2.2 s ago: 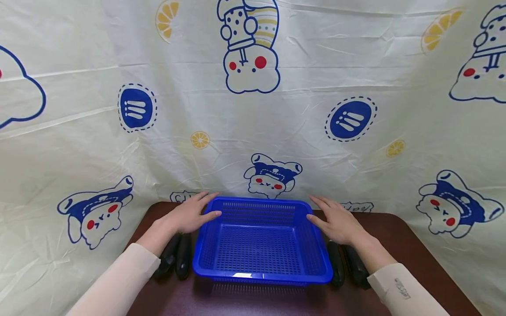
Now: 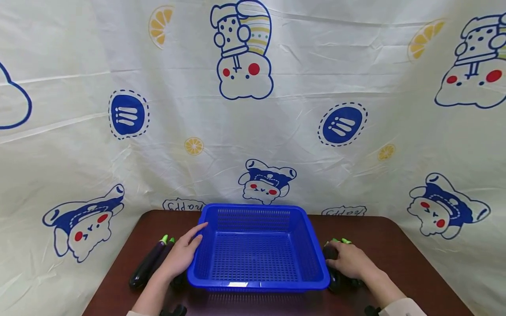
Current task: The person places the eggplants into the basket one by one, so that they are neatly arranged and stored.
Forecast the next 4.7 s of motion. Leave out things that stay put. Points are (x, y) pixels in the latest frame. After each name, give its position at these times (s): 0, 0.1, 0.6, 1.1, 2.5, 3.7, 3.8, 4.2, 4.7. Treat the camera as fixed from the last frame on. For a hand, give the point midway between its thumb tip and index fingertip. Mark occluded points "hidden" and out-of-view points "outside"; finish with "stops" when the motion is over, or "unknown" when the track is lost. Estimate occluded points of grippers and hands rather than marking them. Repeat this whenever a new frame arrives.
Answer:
dark purple eggplant with green stem: (332, 267) (332, 267) (330, 263) (332, 257) (328, 236) (309, 235) (308, 235) (304, 237) (300, 239)
right hand: (331, 251) (330, 252) (326, 252) (328, 248) (325, 227) (305, 226) (305, 227) (300, 229) (297, 232)

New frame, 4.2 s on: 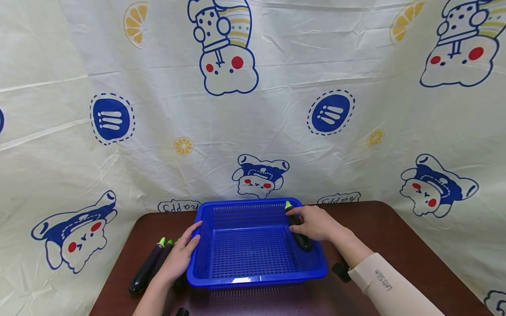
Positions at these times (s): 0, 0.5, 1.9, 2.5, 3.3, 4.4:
dark purple eggplant with green stem: (299, 228) (295, 231) (288, 245) stops
right hand: (295, 221) (293, 224) (287, 237) (289, 240) (289, 237) (289, 229)

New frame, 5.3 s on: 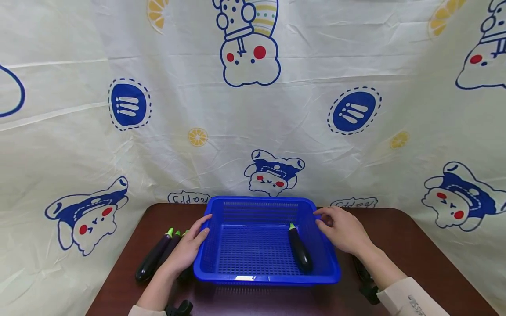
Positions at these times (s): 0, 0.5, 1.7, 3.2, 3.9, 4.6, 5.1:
dark purple eggplant with green stem: (361, 255) (361, 255) (359, 255) (349, 239) (344, 230) (326, 226) (310, 230)
right hand: (322, 218) (345, 227) (355, 243) (347, 231) (340, 222) (324, 216) (308, 225)

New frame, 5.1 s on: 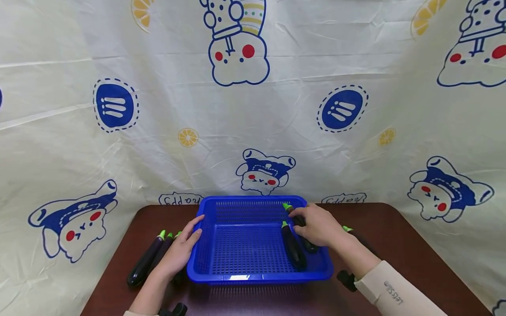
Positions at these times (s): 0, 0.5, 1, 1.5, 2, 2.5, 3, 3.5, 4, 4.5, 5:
dark purple eggplant with green stem: (302, 227) (290, 238) (286, 241) (281, 243) (278, 245) stops
right hand: (300, 222) (287, 231) (284, 234) (281, 236) (279, 239) (278, 239) (278, 238) (279, 236) (285, 230) (293, 223) (304, 218)

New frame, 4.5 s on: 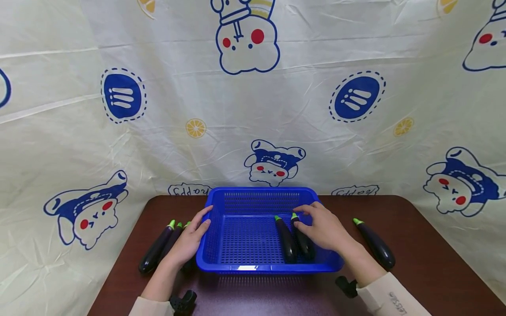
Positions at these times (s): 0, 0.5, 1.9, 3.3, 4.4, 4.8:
dark purple eggplant with green stem: (376, 243) (376, 243) (376, 243) (373, 243) (348, 222) (333, 218)
right hand: (303, 216) (314, 211) (362, 218) (371, 234) (345, 213) (330, 210)

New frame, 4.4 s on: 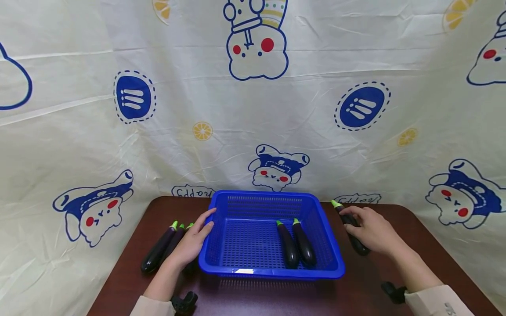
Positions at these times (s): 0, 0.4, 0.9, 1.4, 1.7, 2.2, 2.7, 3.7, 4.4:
dark purple eggplant with green stem: (351, 228) (336, 224) (326, 224) (313, 224) (305, 225) (296, 229) (287, 234) (275, 241) (276, 244)
right hand: (348, 220) (333, 216) (322, 214) (311, 215) (303, 217) (294, 222) (285, 227) (276, 236) (277, 238)

